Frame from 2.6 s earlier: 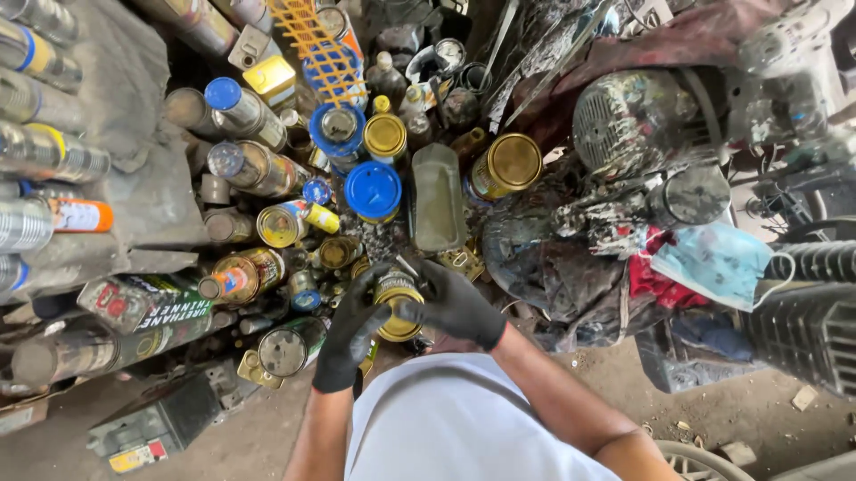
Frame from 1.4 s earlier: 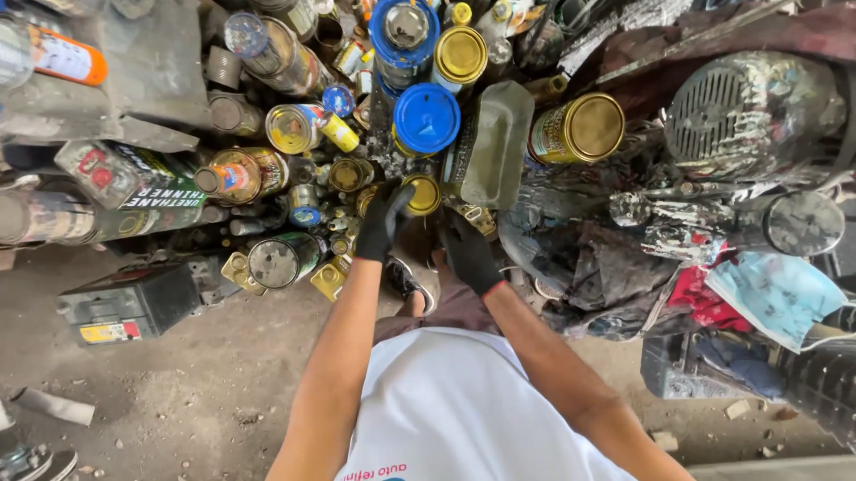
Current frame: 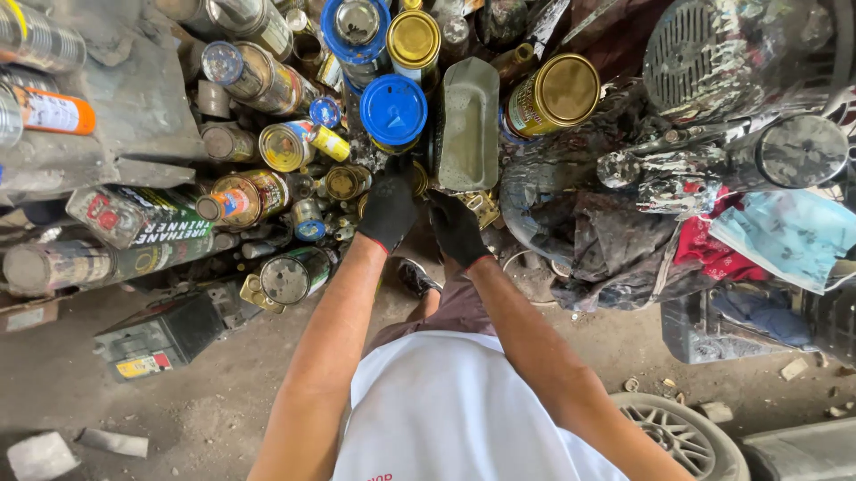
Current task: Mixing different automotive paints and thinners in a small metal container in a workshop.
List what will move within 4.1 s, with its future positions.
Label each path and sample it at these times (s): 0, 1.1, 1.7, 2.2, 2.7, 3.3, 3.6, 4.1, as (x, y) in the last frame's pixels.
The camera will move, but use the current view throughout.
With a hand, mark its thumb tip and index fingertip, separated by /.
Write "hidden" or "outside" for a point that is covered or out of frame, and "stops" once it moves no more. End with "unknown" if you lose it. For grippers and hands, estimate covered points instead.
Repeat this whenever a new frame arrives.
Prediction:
small gold paint can: (413, 180) (468, 237) (473, 207) (408, 183) (389, 191) (398, 190) (403, 186) (415, 238)
small round gold can lid: (415, 178) (472, 234) (478, 204) (492, 161) (489, 149) (491, 150) (473, 152) (420, 232)
small metal prying tool: hidden (494, 243) (496, 216) (509, 167) (478, 150) (484, 152) (485, 154) (444, 245)
left hand: (411, 198)/(408, 191) (482, 263)/(470, 203) (484, 232)/(474, 182) (426, 201)/(412, 159) (408, 203)/(393, 171) (414, 203)/(398, 166) (421, 205)/(406, 164) (432, 261)/(416, 206)
right hand: (431, 209)/(430, 190) (472, 273)/(485, 206) (478, 243)/(495, 179) (495, 188)/(508, 129) (507, 180)/(513, 133) (509, 174)/(512, 123) (491, 182)/(497, 130) (417, 270)/(434, 201)

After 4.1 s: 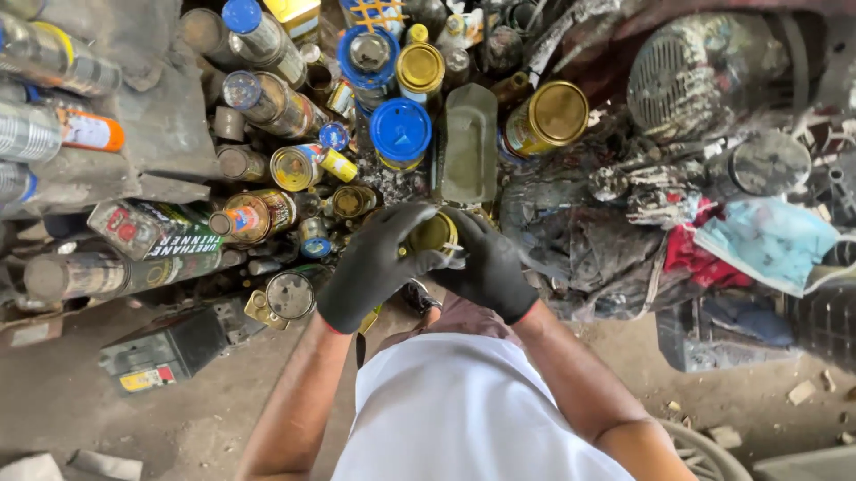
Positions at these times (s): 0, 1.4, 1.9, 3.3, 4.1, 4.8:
small gold paint can: (428, 238) (313, 313) (283, 297) (402, 180) (417, 163) (417, 163)
small round gold can lid: (432, 234) (321, 305) hidden (402, 179) (417, 162) (417, 162)
left hand: (444, 260)/(430, 209) (378, 303)/(350, 259) (350, 283)/(313, 250) (422, 214)/(403, 186) (412, 223)/(409, 210) (401, 226)/(398, 213)
right hand: (428, 271)/(445, 207) (367, 263)/(367, 227) (249, 266)/(254, 248) (498, 45)/(504, 44) (493, 60)/(484, 56) (482, 26)/(482, 27)

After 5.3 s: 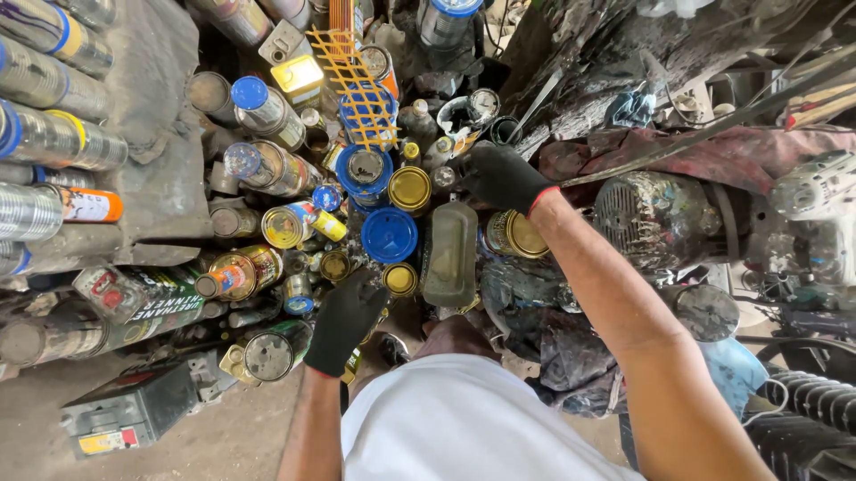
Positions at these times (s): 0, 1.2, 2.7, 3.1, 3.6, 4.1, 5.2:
long flat metal stirring stick: hidden hidden (354, 167) (337, 171) (329, 177) (309, 171) (255, 460)
left hand: (390, 291)/(378, 269) (439, 160)/(441, 164) (250, 169)/(257, 182) (211, 191)/(224, 206) (207, 208)/(220, 222) (194, 240)/(219, 245) (188, 422)/(209, 409)
right hand: (462, 180)/(455, 166) (456, 157)/(492, 129) (495, 148)/(500, 141) (496, 154)/(497, 142) (496, 169)/(503, 158) (458, 166)/(452, 152) outside/(288, 459)

